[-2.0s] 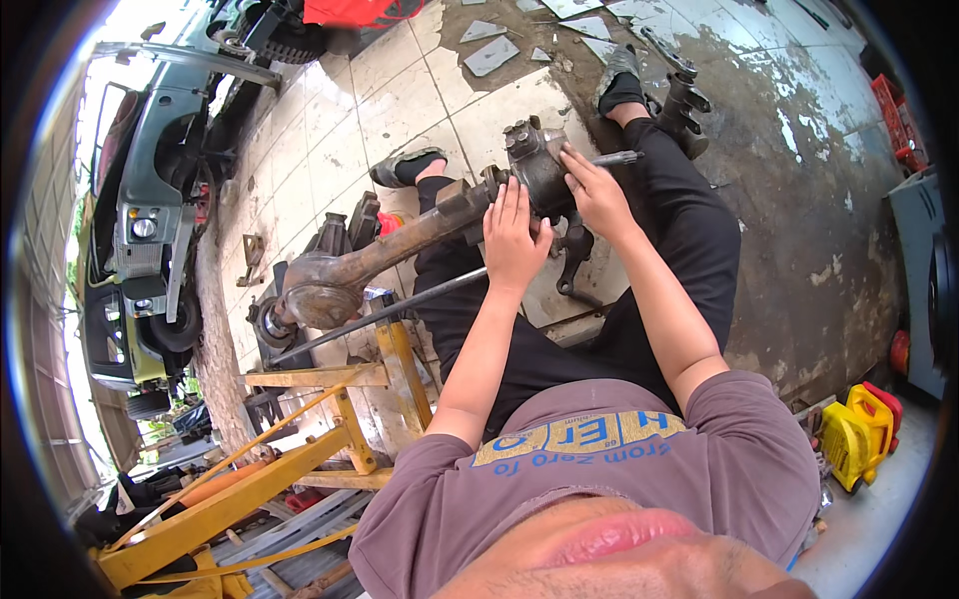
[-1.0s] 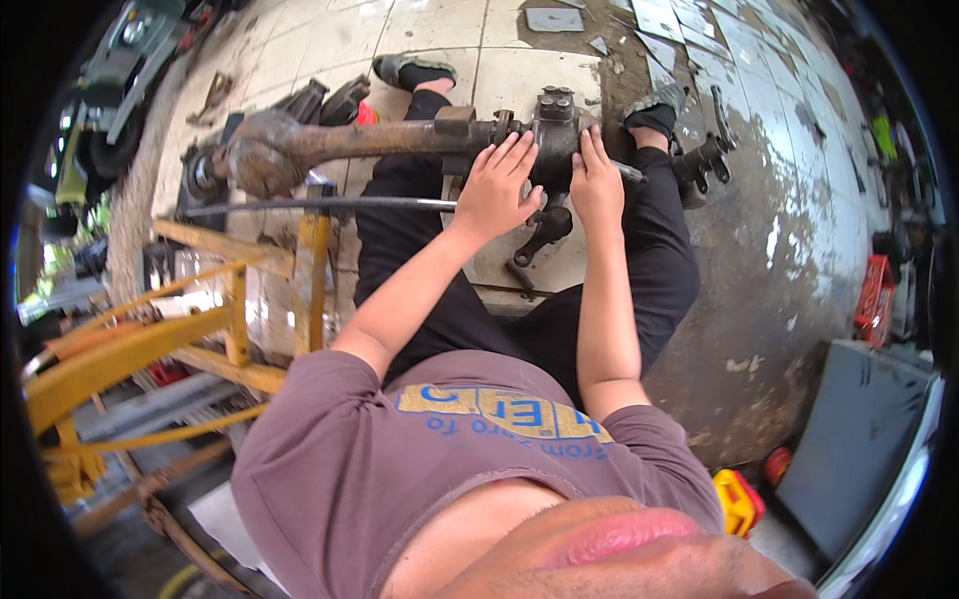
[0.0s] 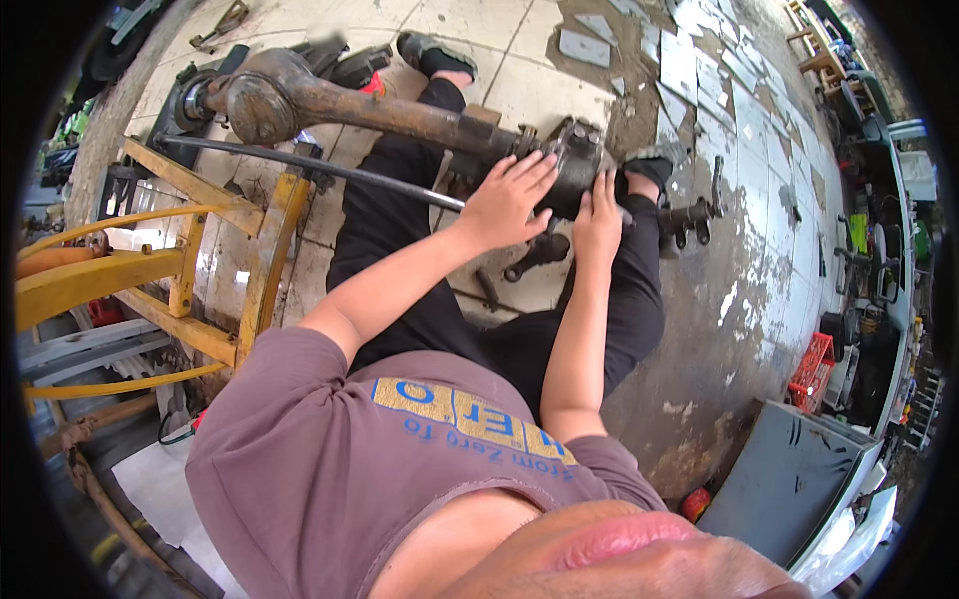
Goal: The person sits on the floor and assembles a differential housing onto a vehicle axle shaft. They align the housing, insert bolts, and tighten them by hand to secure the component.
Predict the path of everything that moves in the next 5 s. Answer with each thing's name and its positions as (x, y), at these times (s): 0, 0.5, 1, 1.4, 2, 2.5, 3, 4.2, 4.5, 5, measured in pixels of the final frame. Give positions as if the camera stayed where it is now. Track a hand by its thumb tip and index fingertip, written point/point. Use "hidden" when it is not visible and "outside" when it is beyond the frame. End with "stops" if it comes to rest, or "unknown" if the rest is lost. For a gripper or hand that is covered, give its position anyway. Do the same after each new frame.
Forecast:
brown sandpaper piece: (607, 165) (595, 178) (594, 171) (596, 165) (604, 164) (595, 168) (588, 177) (592, 171) stops
right hand: (588, 192)/(602, 168) (573, 207)/(586, 183) (572, 202)/(586, 178) (576, 192)/(589, 168) (579, 192)/(594, 169) (573, 197)/(586, 173) (568, 203)/(582, 178) (573, 195)/(588, 172) stops

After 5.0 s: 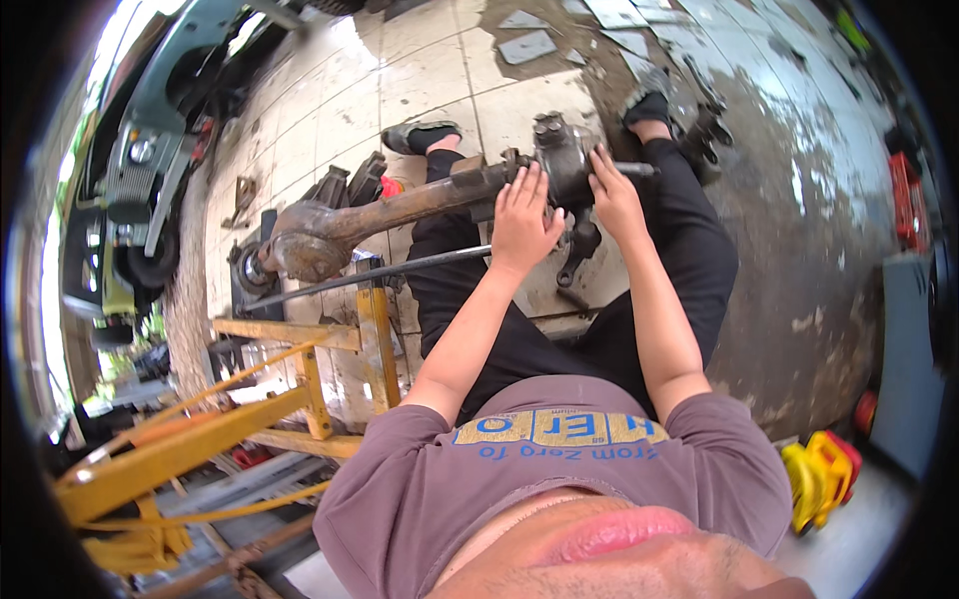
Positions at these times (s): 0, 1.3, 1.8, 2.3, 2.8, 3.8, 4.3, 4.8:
left hand: (558, 213)/(543, 174) (554, 213)/(540, 175) (568, 206)/(551, 168) (575, 211)/(564, 173) (576, 212)/(562, 172) (565, 215)/(546, 173) stops
right hand: (592, 176)/(592, 155) (605, 169)/(606, 145) (594, 173)/(594, 147) (595, 160)/(596, 136) (598, 170)/(597, 144) (585, 188)/(583, 164) (586, 179)/(583, 152) (584, 176)/(583, 150)

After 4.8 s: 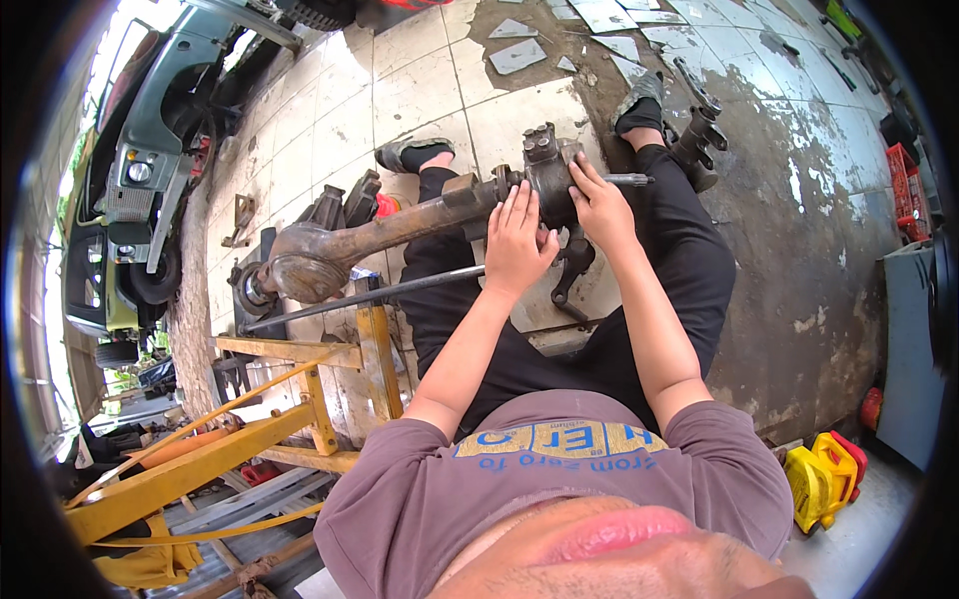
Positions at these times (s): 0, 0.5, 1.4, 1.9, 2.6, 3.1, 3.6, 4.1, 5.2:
brown sandpaper piece: (572, 151) (575, 157) (580, 151) (578, 152) (587, 165) (581, 157) (576, 152) (580, 163) (587, 165)

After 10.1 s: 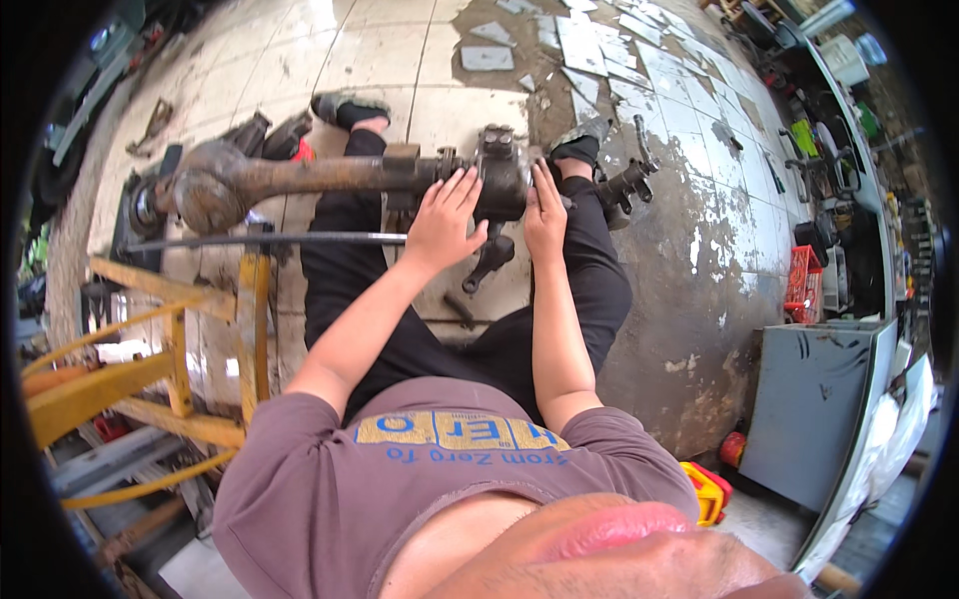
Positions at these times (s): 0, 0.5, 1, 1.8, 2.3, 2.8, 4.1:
brown sandpaper piece: (535, 156) (558, 164) (565, 173) (572, 192) (526, 210) (467, 267) (525, 256)
left hand: (483, 223)/(478, 180) (493, 224)/(488, 181) (496, 224)/(492, 181) (498, 226)/(494, 185) (505, 251)/(503, 213) (440, 254)/(440, 241) (495, 214)/(516, 198)
right hand: (532, 188)/(535, 166) (552, 189)/(560, 169) (563, 186)/(567, 172) (564, 194)/(568, 178) (522, 218)/(530, 180) (524, 328)/(481, 277) (529, 242)/(533, 209)

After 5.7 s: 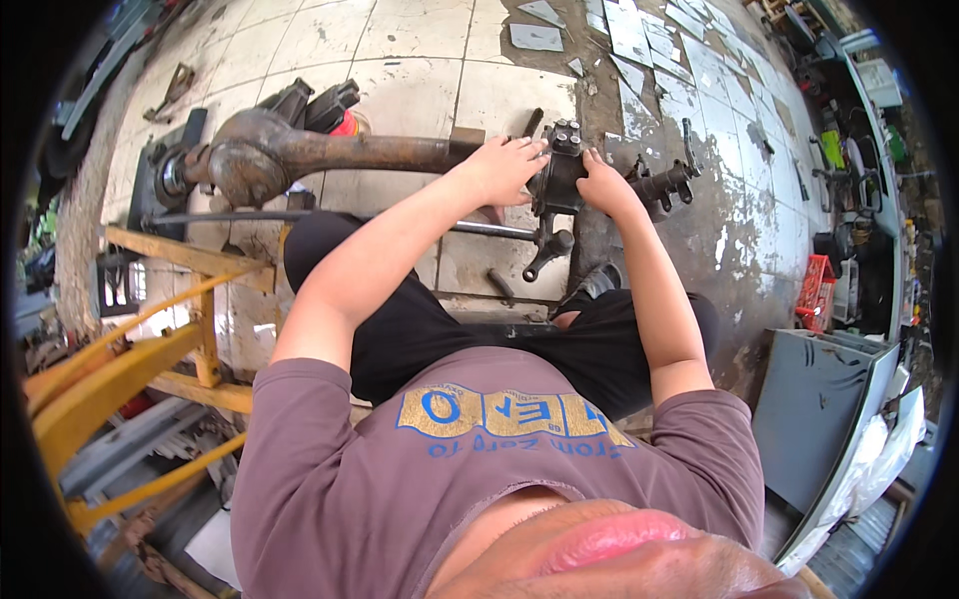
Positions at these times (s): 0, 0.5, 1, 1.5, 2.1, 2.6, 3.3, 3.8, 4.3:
right hand: (587, 177)/(590, 146) (587, 177)/(585, 152) (584, 164)/(584, 141) (585, 166)/(583, 144) (590, 183)/(587, 157) (584, 175)/(582, 147) (585, 176)/(582, 148) (591, 177)/(586, 155) (592, 189)/(585, 167)

